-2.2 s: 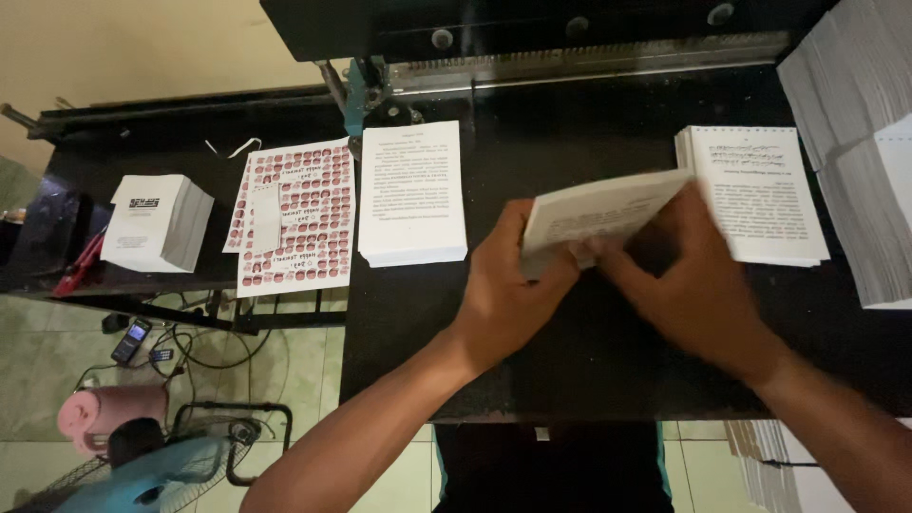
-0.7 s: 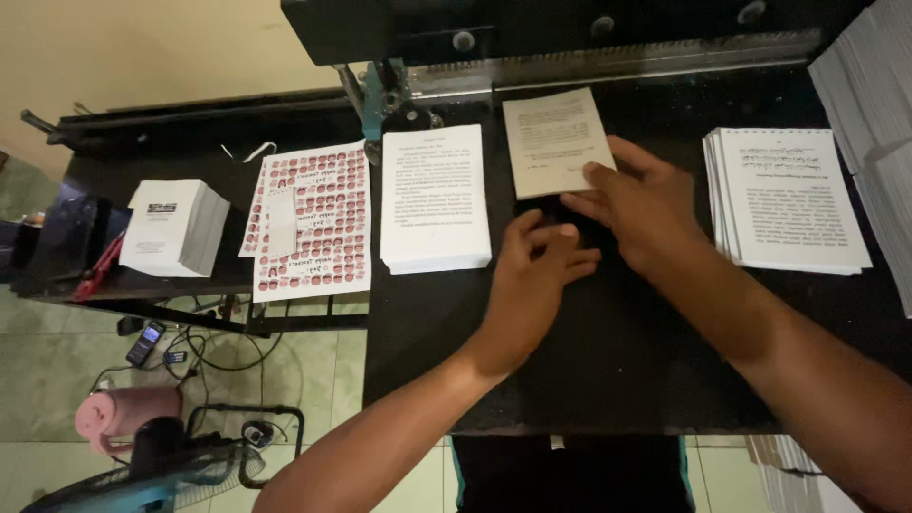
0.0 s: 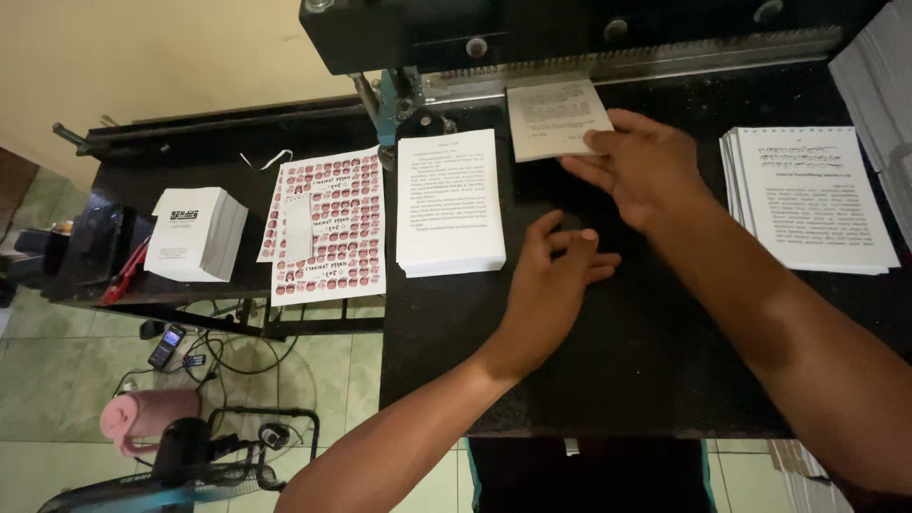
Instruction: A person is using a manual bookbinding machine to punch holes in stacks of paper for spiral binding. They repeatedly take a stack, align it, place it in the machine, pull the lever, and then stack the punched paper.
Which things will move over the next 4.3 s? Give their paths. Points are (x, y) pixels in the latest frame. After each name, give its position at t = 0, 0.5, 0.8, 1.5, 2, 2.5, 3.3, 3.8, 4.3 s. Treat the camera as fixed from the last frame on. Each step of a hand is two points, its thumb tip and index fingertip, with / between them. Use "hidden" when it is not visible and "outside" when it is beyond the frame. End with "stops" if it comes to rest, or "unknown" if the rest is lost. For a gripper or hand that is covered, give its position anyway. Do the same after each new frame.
first bundle of printed pages: (557, 118) (555, 125) (562, 127) (649, 269) (646, 267) (684, 237) (556, 124) (552, 117) (554, 117)
left hand: (588, 238)/(559, 227) (594, 243)/(562, 228) (589, 246)/(571, 226) (624, 302)/(601, 248) (623, 301)/(601, 247) (635, 275)/(556, 206) (595, 253)/(566, 210) (625, 290)/(626, 246) (627, 299)/(634, 252)
right hand: (588, 142)/(609, 120) (584, 152)/(600, 133) (591, 157)/(608, 130) (689, 314)/(698, 261) (686, 308)/(692, 260) (729, 269)/(748, 226) (586, 140)/(607, 124) (576, 130)/(593, 113) (576, 131)/(585, 111)

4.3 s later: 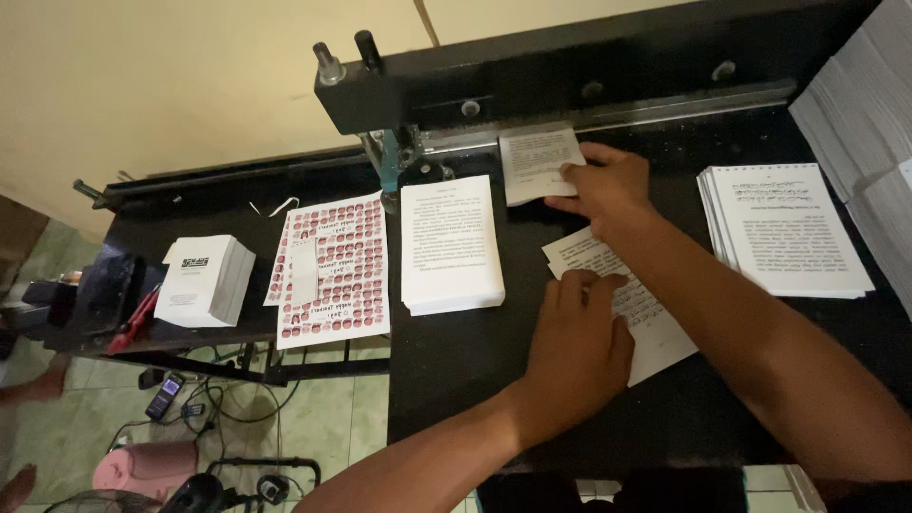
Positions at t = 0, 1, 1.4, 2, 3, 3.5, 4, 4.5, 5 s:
first bundle of printed pages: (542, 164) (788, 230) stops
second bundle of printed pages: (627, 299) (627, 299) (640, 287) (638, 265) (659, 299) (606, 269) (553, 186) (547, 174) (543, 163)
left hand: (619, 329)/(622, 285) (617, 316)/(616, 283) (590, 303)/(580, 273) (610, 300)/(546, 243) (638, 329)/(613, 296) (613, 295)/(579, 272) (582, 280)/(553, 264) (583, 276)/(553, 261) (591, 280)/(563, 262)
right hand: (563, 175)/(570, 158) (716, 305)/(750, 257) (641, 283)/(626, 288) (663, 285)/(665, 269) (644, 326)/(656, 301) (646, 331)/(660, 278) (587, 215)/(600, 193) (580, 203)/(591, 184) (573, 184)/(586, 166)

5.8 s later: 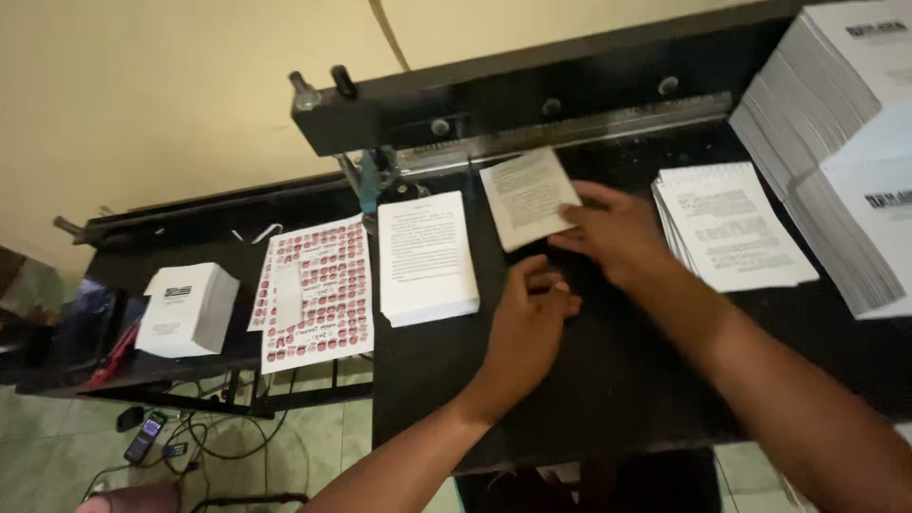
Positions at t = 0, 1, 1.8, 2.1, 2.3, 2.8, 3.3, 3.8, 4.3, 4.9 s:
second bundle of printed pages: (532, 197) (741, 235) stops
third bundle of printed pages: (426, 254) (426, 254) (414, 247) (414, 248) (413, 248) (418, 239) (542, 255) (581, 270) stops
left hand: (560, 289)/(543, 270) (583, 330)/(589, 290) (579, 334)/(588, 299) (578, 334)/(579, 305) (576, 335)/(581, 301) (573, 333)/(584, 311) (516, 252)/(518, 243) (560, 291)/(548, 267) (573, 297)/(547, 274) (568, 299)/(546, 276)
right hand: (563, 216)/(571, 194) (433, 327)/(420, 281) (430, 309)/(417, 280) (429, 312)/(420, 290) (435, 305)/(419, 289) (450, 275)/(436, 274) (597, 332)/(567, 304) (587, 314)/(595, 257) (581, 305)/(589, 267) (586, 309)/(597, 273)

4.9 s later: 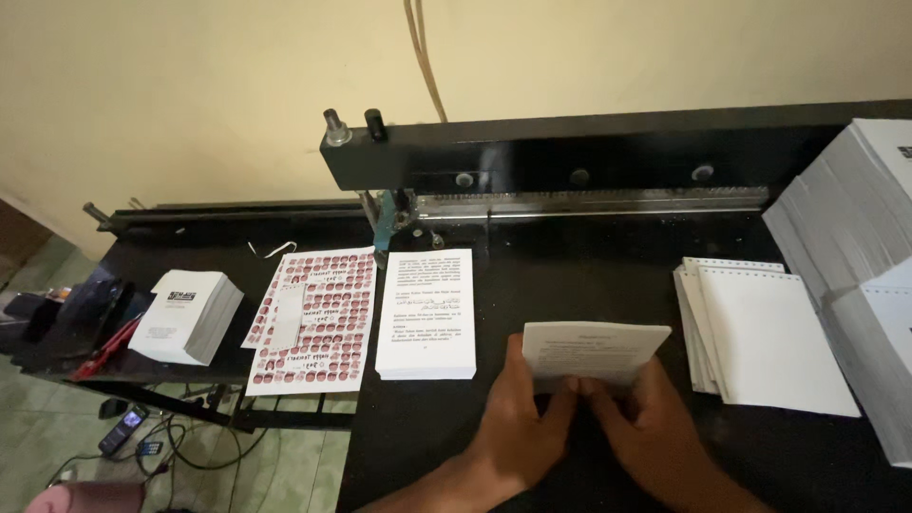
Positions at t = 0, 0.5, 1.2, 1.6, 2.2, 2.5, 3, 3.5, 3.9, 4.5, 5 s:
third bundle of printed pages: (590, 351) (583, 350) (558, 302) (530, 247) (529, 244) (529, 244) (528, 244) (587, 301) (607, 347) (657, 401) (650, 422)
left hand: (572, 383)/(553, 352) (572, 383)/(550, 349) (552, 343)/(529, 326) (547, 346)/(533, 325) (560, 353)/(548, 329) (565, 364)/(551, 331) (565, 362)/(554, 333) (553, 346)/(553, 329) (565, 374)/(565, 338) (567, 393)/(593, 379) (595, 417)/(604, 419)
right hand: (591, 393)/(608, 354) (582, 388)/(596, 353) (592, 331)/(603, 301) (558, 274)/(564, 259) (555, 260)/(560, 245) (555, 262)/(552, 246) (554, 263)/(556, 248) (644, 346)/(646, 304) (658, 405)/(670, 358) (657, 410)/(650, 385) (695, 422)/(688, 387)

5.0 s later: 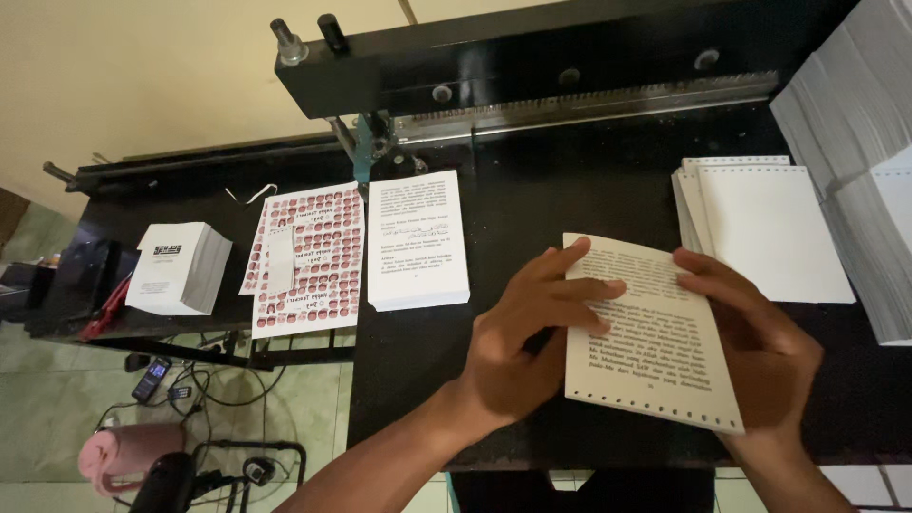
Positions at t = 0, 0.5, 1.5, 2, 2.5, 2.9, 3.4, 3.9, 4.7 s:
third bundle of printed pages: (646, 331) (647, 332) (587, 277) (580, 276) (578, 291) (588, 306) (603, 281) (608, 281) (580, 282)
left hand: (589, 331)/(598, 333) (587, 333)/(601, 336) (557, 289)/(552, 235) (600, 331)/(542, 232) (614, 341)/(606, 266) (593, 332)/(618, 271) (528, 281)/(588, 256) (527, 290)/(587, 273) (552, 296)/(623, 279)
right hand: (691, 326)/(685, 294) (678, 328)/(685, 293) (648, 328)/(645, 313) (615, 355)/(623, 344) (600, 404)/(600, 352) (609, 387)/(591, 345) (679, 329)/(678, 321) (682, 329)/(681, 323) (587, 434)/(585, 347)

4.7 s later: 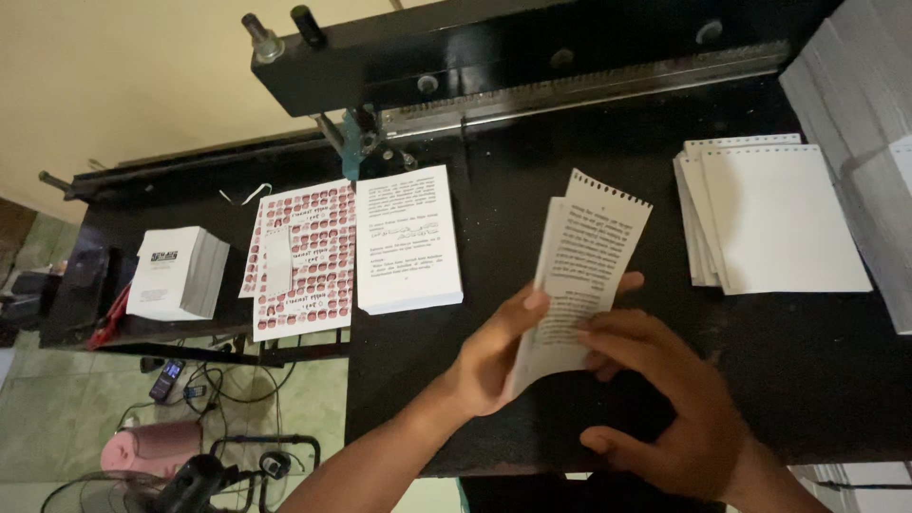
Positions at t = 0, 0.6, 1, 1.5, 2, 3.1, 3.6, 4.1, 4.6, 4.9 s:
third bundle of printed pages: (576, 282) (586, 277) (604, 291) (615, 301) (607, 302) (608, 301) (609, 300) (613, 299) (607, 308) (608, 306)
punched cover sheet with black logo: hidden hidden hidden outside outside hidden outside (896, 94) (883, 109) outside
left hand: (545, 300)/(623, 277) (545, 309)/(613, 306) (638, 389)/(542, 220) (583, 324)/(566, 266) (580, 320)/(560, 286) (581, 320)/(563, 281) (581, 318)/(563, 282) (584, 318)/(568, 280) stops
right hand: (586, 443)/(583, 350) (588, 421)/(584, 345) (599, 406)/(614, 309) (692, 341)/(710, 284) (786, 314)/(750, 261) unknown

